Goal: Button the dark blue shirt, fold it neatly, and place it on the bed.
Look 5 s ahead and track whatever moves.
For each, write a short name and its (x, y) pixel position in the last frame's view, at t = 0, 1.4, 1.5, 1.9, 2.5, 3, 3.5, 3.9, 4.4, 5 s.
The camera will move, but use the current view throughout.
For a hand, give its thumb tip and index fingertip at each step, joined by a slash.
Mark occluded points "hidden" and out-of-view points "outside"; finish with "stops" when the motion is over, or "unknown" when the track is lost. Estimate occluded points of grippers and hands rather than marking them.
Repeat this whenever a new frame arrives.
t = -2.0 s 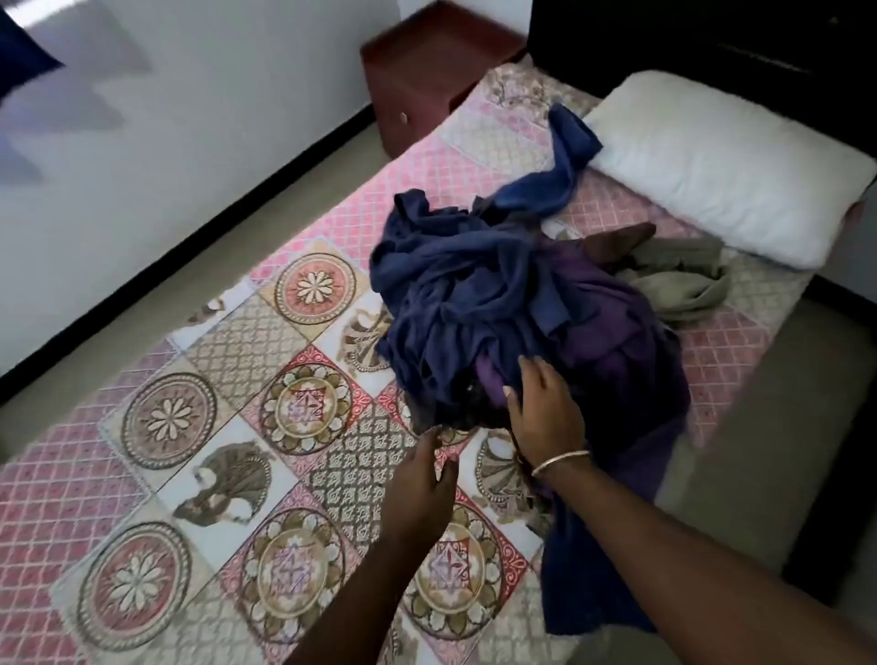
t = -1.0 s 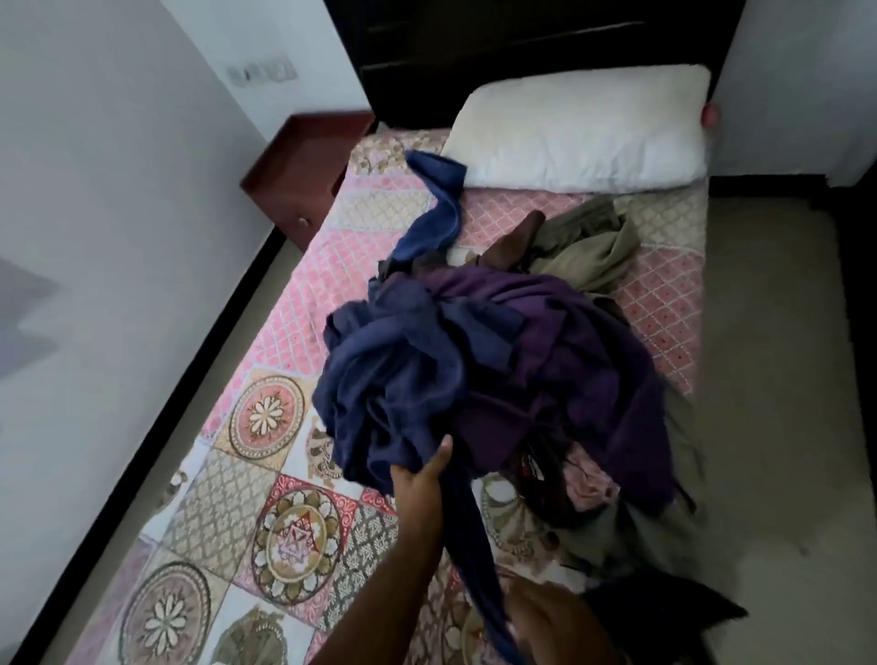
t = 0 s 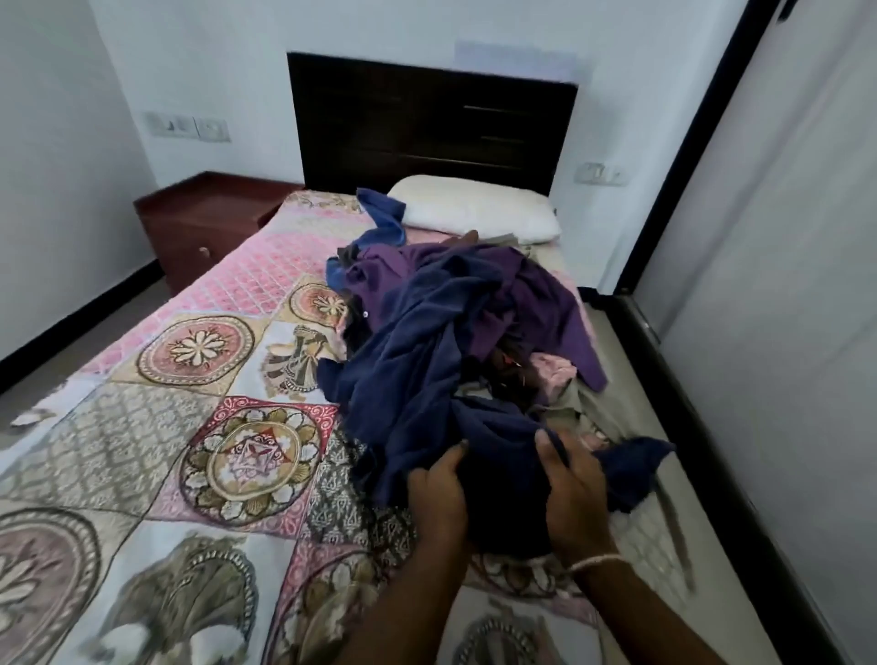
dark blue button-up shirt: (445, 398) (559, 532) (559, 536) (595, 611) (616, 621) (563, 624) (555, 630) (589, 623) (571, 541) (593, 534)
left hand: (467, 441)/(456, 446) (560, 529)/(531, 502) (566, 523)/(555, 511) (646, 612)/(643, 630) (541, 478)/(539, 508) (464, 457)/(465, 438) (437, 467)/(417, 456) (524, 480)/(537, 480) (527, 525)/(512, 470) (418, 439)/(417, 435)
right hand: (538, 431)/(523, 438) (640, 633)/(625, 559) (635, 649)/(602, 569) (620, 525)/(616, 544) (678, 575)/(688, 572) (669, 569)/(721, 635) (657, 579)/(665, 531) (626, 466)/(623, 491) (631, 520)/(645, 506) (780, 606)/(786, 586)

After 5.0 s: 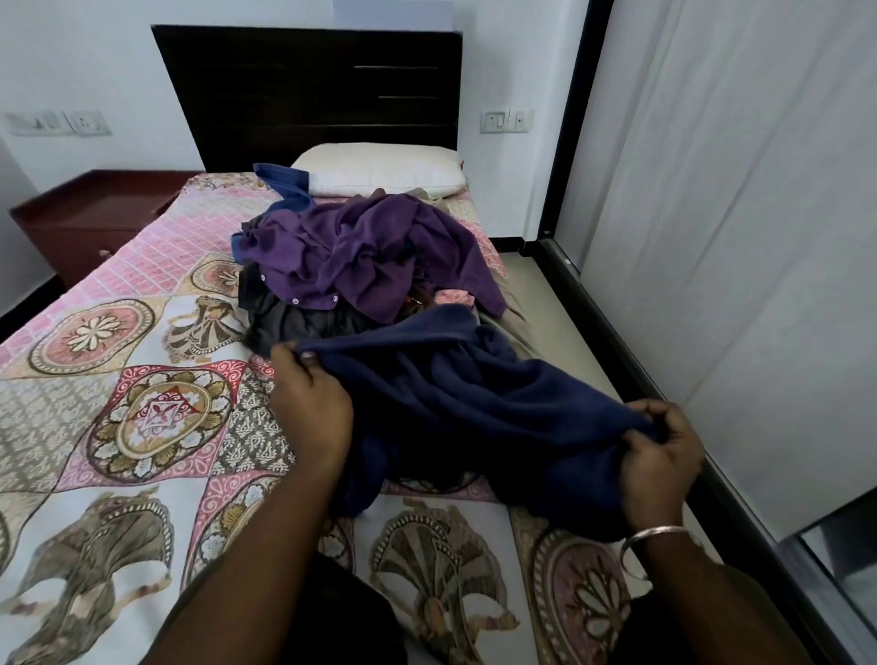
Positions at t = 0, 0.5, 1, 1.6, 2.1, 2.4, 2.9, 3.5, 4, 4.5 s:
dark blue button-up shirt: (466, 404) (468, 414) (501, 401) (467, 412) (483, 414) (468, 413) (466, 423) (476, 419) (470, 360) (456, 198)
left hand: (300, 354)/(303, 354) (408, 386)/(400, 380) (400, 396)/(413, 356) (370, 359)/(367, 333) (469, 448)/(469, 396) (387, 369)/(401, 372) (394, 403)/(394, 397) (454, 436)/(458, 439) (404, 293)/(433, 263) outside
right hand: (620, 429)/(618, 409) (545, 455)/(538, 427) (567, 352)/(559, 370) (432, 517)/(438, 447) (527, 418)/(512, 423) (513, 434)/(515, 413) (534, 444)/(530, 419) (513, 448)/(509, 444) (547, 218)/(552, 251) outside

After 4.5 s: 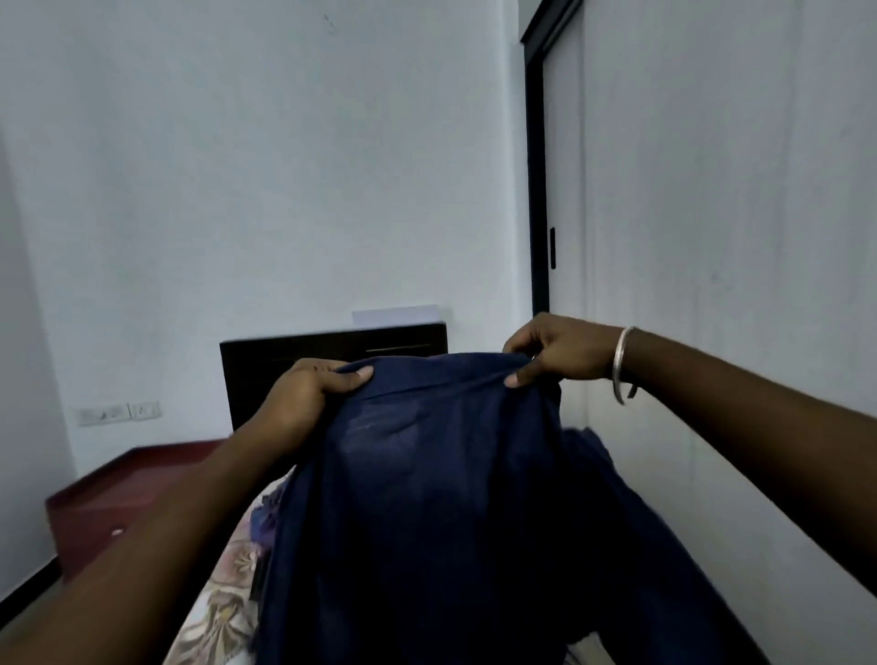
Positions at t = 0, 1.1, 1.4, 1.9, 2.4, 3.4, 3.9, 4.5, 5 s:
dark blue button-up shirt: (445, 528) (502, 470) (485, 439) (515, 352) (432, 511) outside outside outside outside
left hand: (369, 379)/(379, 389) (421, 342)/(409, 323) (373, 333)/(394, 326) (333, 120)/(360, 111) (391, 371)/(397, 336) outside outside outside outside
right hand: (506, 385)/(506, 385) (553, 359)/(507, 321) (549, 260)/(554, 229) (527, 136)/(511, 109) (448, 329)/(449, 328) outside outside outside outside

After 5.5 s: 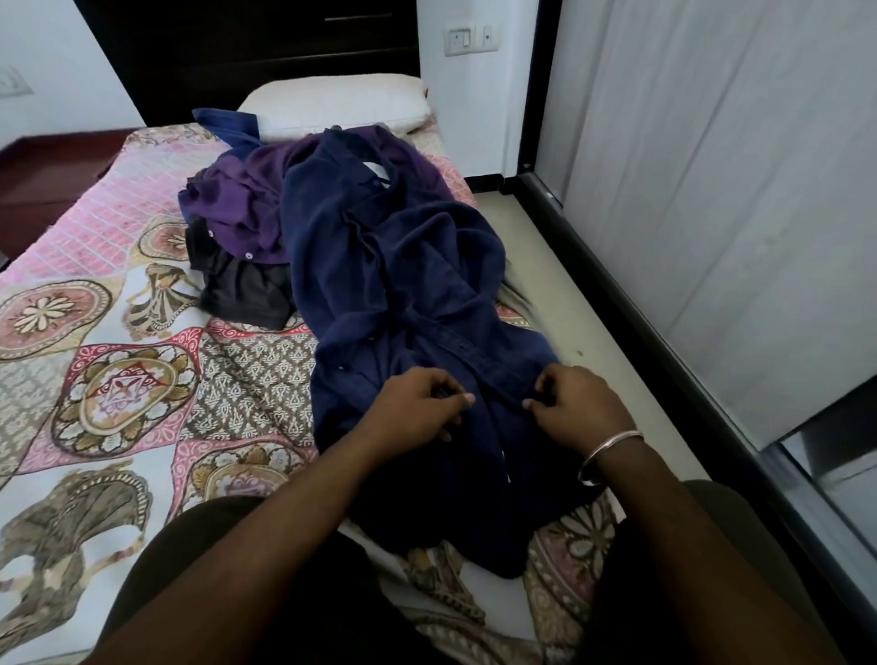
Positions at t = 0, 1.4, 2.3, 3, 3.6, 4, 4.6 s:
left hand: (468, 396)/(464, 403) (356, 310)/(355, 328) (390, 395)/(369, 412) (385, 374)/(378, 380) (427, 377)/(430, 382) (423, 375)/(428, 381) (431, 376)/(434, 380)
right hand: (528, 401)/(541, 398) (434, 468)/(449, 456) (404, 400)/(428, 395) (431, 373)/(435, 377) (439, 376)/(442, 371) (432, 383)/(435, 379) (430, 391)/(434, 382)

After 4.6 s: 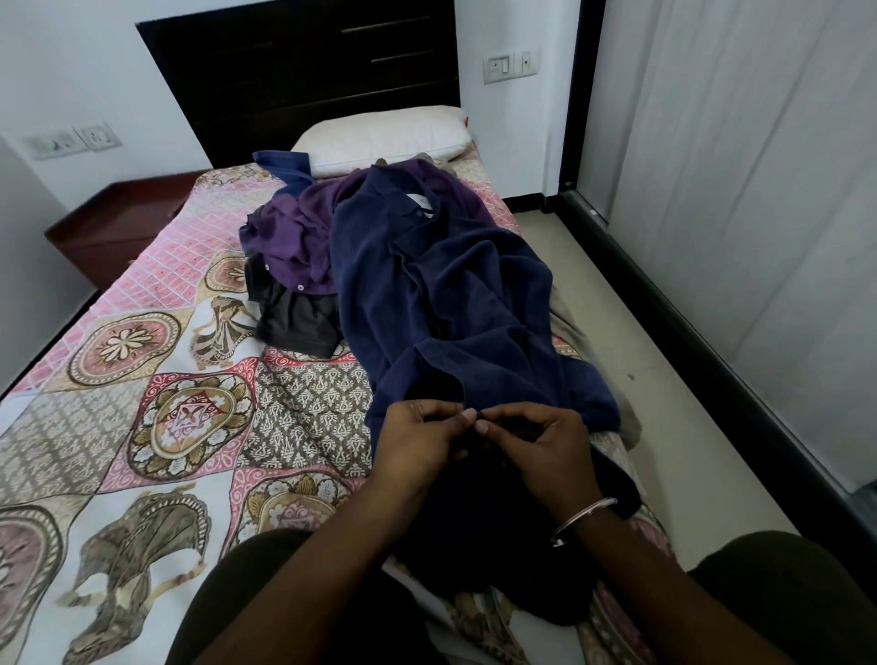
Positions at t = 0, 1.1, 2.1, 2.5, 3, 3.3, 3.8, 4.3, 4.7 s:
left hand: (476, 411)/(479, 414) (467, 423)/(478, 423) (443, 428)/(434, 436) (426, 446)/(442, 445) (463, 391)/(436, 425) (456, 410)/(440, 405) (466, 394)/(461, 397) (466, 401)/(466, 392) (464, 409)/(471, 400)
right hand: (475, 426)/(479, 417) (472, 435)/(478, 423) (458, 445)/(473, 426) (487, 416)/(492, 420) (499, 406)/(503, 396) (490, 402)/(493, 406) (502, 391)/(492, 398) (480, 401)/(484, 401) (479, 400)/(481, 397)

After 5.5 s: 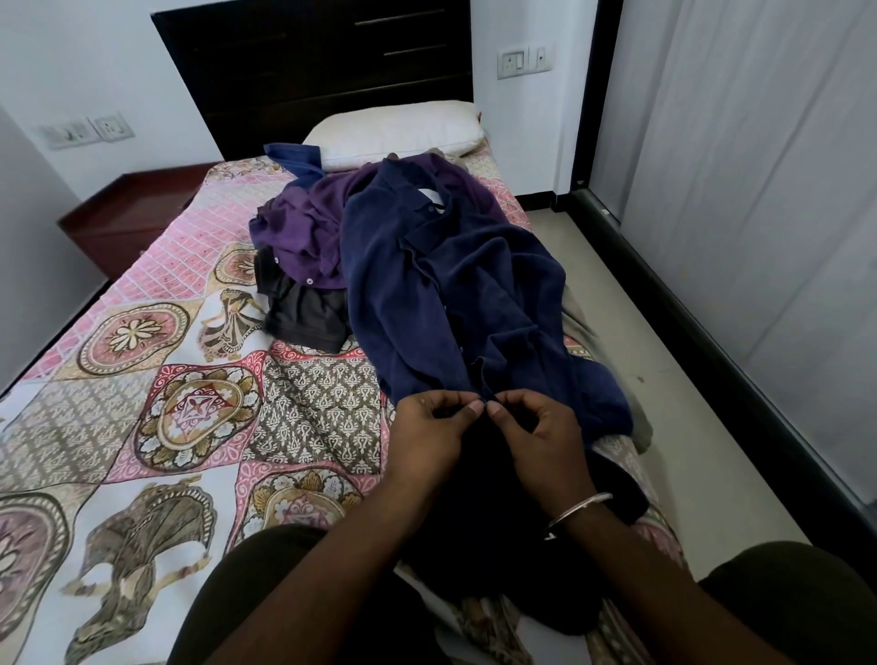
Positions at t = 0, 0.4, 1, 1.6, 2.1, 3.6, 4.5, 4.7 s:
dark blue button-up shirt: (478, 362) (478, 362) (477, 365) (476, 365) (476, 364) (474, 365) (475, 376) (477, 396)
left hand: (480, 403)/(484, 401) (476, 407)/(483, 406) (476, 416)/(485, 414) (470, 427)/(491, 429) (476, 406)/(484, 406) (473, 418)/(481, 436) (476, 510)/(472, 496) (478, 565)/(468, 572)
right hand: (487, 403)/(490, 400) (499, 396)/(483, 398) (484, 420)/(483, 409) (478, 432)/(489, 423) (488, 426)/(496, 414) (489, 422)/(494, 417) (514, 523)/(524, 508) (543, 577)/(554, 564)

